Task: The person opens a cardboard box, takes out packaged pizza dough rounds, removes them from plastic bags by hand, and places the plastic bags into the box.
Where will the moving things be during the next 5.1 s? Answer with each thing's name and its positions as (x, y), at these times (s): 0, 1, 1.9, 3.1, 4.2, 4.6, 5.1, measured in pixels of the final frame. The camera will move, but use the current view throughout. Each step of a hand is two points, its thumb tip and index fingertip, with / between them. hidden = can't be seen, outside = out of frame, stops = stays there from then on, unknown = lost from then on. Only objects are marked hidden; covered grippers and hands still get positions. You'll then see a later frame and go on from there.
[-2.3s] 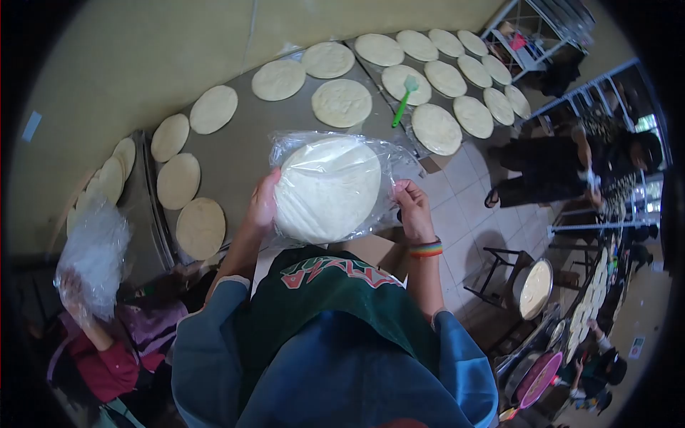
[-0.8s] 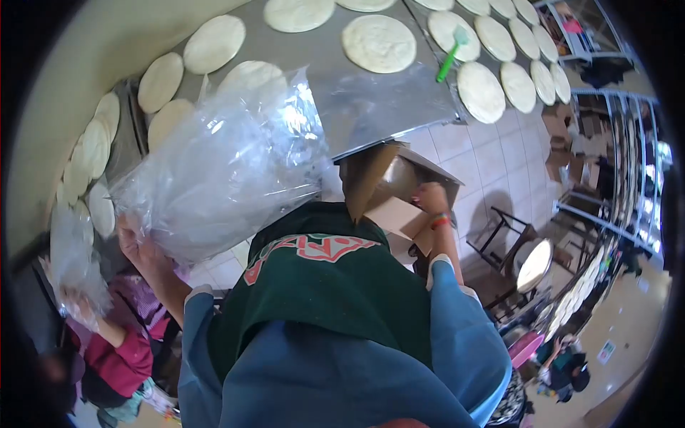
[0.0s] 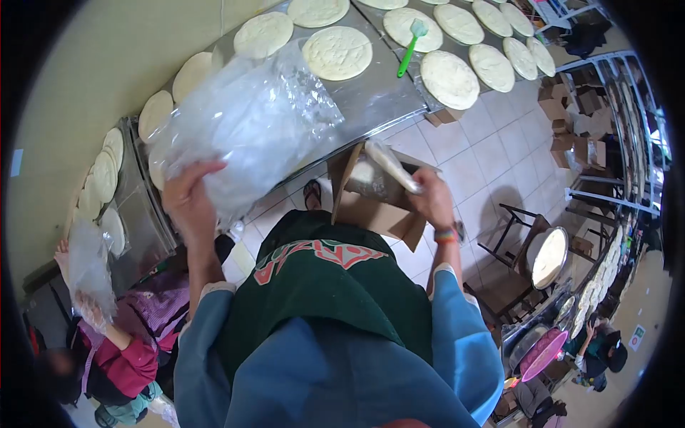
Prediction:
golden pizza dough round: (392, 166) (415, 170) (420, 186) (388, 133) (343, 139) (314, 152) (336, 106)
bunch of clear plastic bags: (248, 128) (415, 192) (450, 208) (416, 135) (354, 140) (317, 152) (198, 172)
left hand: (200, 173)/(212, 157) (400, 181)/(408, 158) (419, 149)/(440, 159) (330, 101)/(365, 100) (278, 118)/(305, 112) (225, 142)/(254, 137) (140, 202)/(155, 192)
right hand: (413, 195)/(420, 184) (521, 166)/(545, 153) (532, 216)/(529, 207) (524, 193)/(520, 186) (427, 165)/(424, 160) (384, 175)/(380, 153) (353, 115)/(353, 104)

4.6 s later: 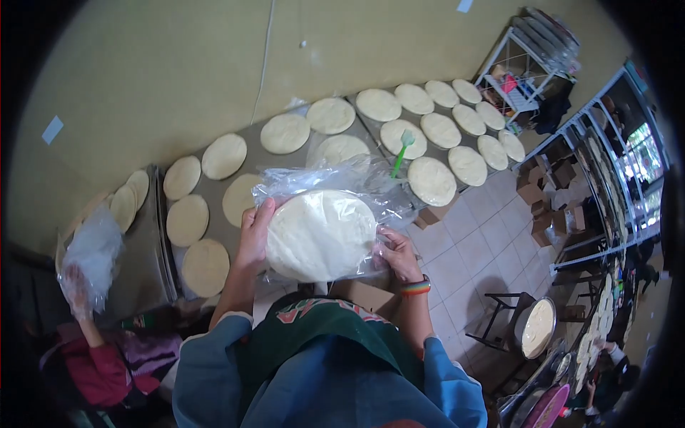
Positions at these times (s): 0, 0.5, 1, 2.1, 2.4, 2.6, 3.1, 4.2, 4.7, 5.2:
golden pizza dough round: (320, 235) (338, 201) (299, 177) stops
pizza dough round: hidden hidden (361, 263) (381, 245) (364, 227) (372, 242) (356, 230) (268, 291) (266, 250) (264, 221)
bunch of clear plastic bags: (330, 223) (233, 224) (207, 239) (287, 256) (343, 246) (359, 251) (351, 235) (245, 297) (188, 324) (203, 314)
left hand: (270, 201)/(289, 203) (179, 230)/(192, 228) (171, 246)/(161, 232) (291, 241)/(301, 228) (321, 220)/(340, 222) (336, 233)/(353, 231) (307, 210)/(330, 208) (204, 298)/(222, 291) (157, 326)/(165, 317) (202, 338)/(199, 328)
right hand: (375, 246)/(373, 230) (354, 204)/(354, 197) (362, 231)/(361, 225) (397, 275)/(395, 267) (349, 294)/(349, 272) (411, 205)/(417, 187) (439, 197)/(443, 186) (313, 270)/(305, 266) (276, 263)/(272, 257) (367, 254)/(365, 259)

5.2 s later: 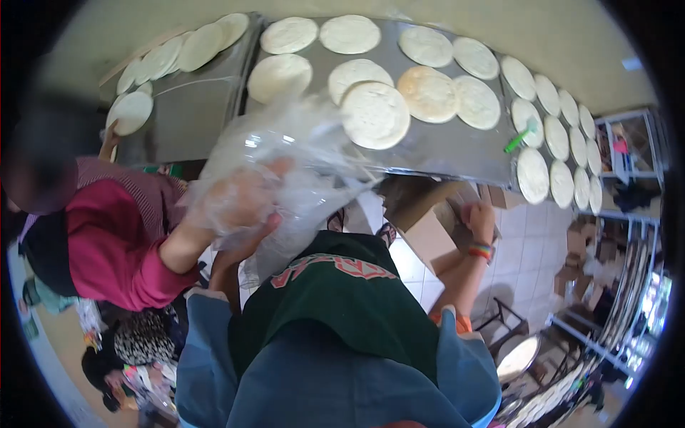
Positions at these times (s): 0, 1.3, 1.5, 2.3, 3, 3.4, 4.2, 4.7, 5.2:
pizza dough round: hidden hidden (431, 214) (431, 215) (307, 173) (339, 189) (333, 131) (341, 161) (337, 156)
bunch of clear plastic bags: (284, 187) (397, 253) (387, 255) (374, 242) (303, 240) (313, 260) (304, 181) (330, 201) (335, 178)
left hand: (270, 218)/(268, 203) (342, 292)/(354, 266) (334, 289)/(345, 264) (324, 266)/(343, 260) (270, 229)/(266, 198) (306, 260)/(301, 214) (254, 200)/(262, 181) (256, 186)/(276, 183) (248, 181)/(270, 178)
right hand: (473, 206)/(467, 210) (427, 258)/(413, 247) (455, 222)/(453, 221) (455, 221)/(453, 211) (395, 248)/(393, 234) (363, 161)/(350, 134) (453, 150)/(442, 139) (459, 100)/(454, 80) (447, 145)/(443, 143)

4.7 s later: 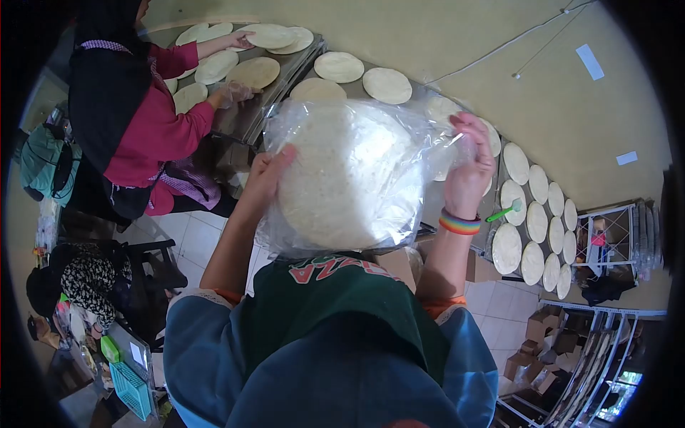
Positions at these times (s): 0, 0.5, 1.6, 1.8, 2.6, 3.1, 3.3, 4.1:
pizza dough round: (349, 177) (345, 174) (328, 207) (382, 194) (447, 176) stops
pizza dough round: hidden hidden hidden hidden hidden (434, 259) (484, 257) (443, 239)
bunch of clear plastic bags: (348, 180) (352, 172) (332, 182) (318, 177) (310, 232) (324, 216) (362, 214) (428, 218)
left hand: (291, 151)/(304, 159) (293, 140)/(305, 149) (279, 173)/(291, 167) (272, 170)/(284, 175) (263, 234)/(265, 235) (290, 212)/(296, 215) (336, 206)/(343, 206) (470, 183)/(466, 203)
right hand: (461, 133)/(461, 120) (442, 179)/(439, 179) (370, 206)/(370, 185) (421, 207)/(422, 198) (413, 252)/(416, 248) (451, 272)/(453, 264) (498, 273)/(511, 269) (477, 223)/(507, 201)

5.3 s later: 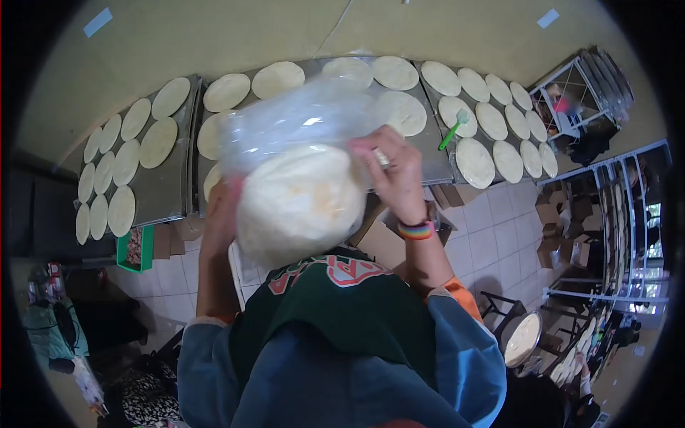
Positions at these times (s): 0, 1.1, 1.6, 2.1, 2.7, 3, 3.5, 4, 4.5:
pizza dough round: (302, 204) (246, 203) (235, 199) (261, 205) (368, 145) (384, 129) stops
bunch of clear plastic bags: (300, 150) (232, 155) (249, 137) (280, 137) (234, 174) (284, 168) (420, 279) (549, 304) (558, 316)
open cardboard box: (396, 233) (396, 233) (396, 233) (396, 233) (396, 233) (396, 233) (396, 233) (440, 242) (514, 289)
left hand: (235, 178)/(254, 173) (171, 189)/(184, 183) (179, 167)/(202, 168) (210, 176)/(226, 177) (154, 193)/(170, 180) (240, 205)/(244, 192) (424, 286)/(438, 276) (417, 228)/(408, 225) (495, 284)/(483, 289)
right hand: (356, 161)/(358, 135) (334, 167)/(333, 166) (321, 183)/(316, 180) (327, 203)/(323, 189) (405, 164)/(406, 153) (348, 212)/(412, 141) (428, 318)/(426, 298) (537, 329)/(546, 327) (541, 335)/(547, 333)

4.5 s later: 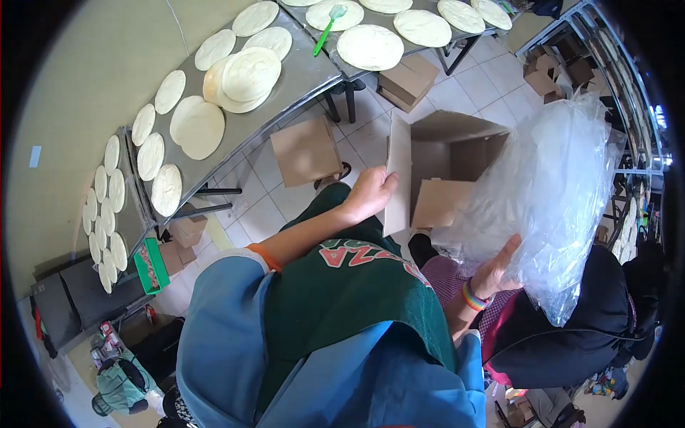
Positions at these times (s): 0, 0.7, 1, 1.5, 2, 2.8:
bunch of clear plastic bags: (541, 203) (507, 118) (523, 135) (548, 182) (547, 148) (573, 118)
open cardboard box: (449, 173) (433, 141) (466, 101) (559, 88) (593, 87) (600, 97)
left hand: (397, 175)/(384, 186) (438, 140)/(429, 144) (476, 103)/(460, 107) (546, 67)/(533, 62) (581, 61)/(574, 58) (595, 75)/(593, 78)
right hand: (513, 243)/(530, 237) (488, 169)/(498, 160) (529, 172)/(529, 165) (556, 180)/(556, 179) (583, 209)/(579, 208) (575, 102)/(571, 106)

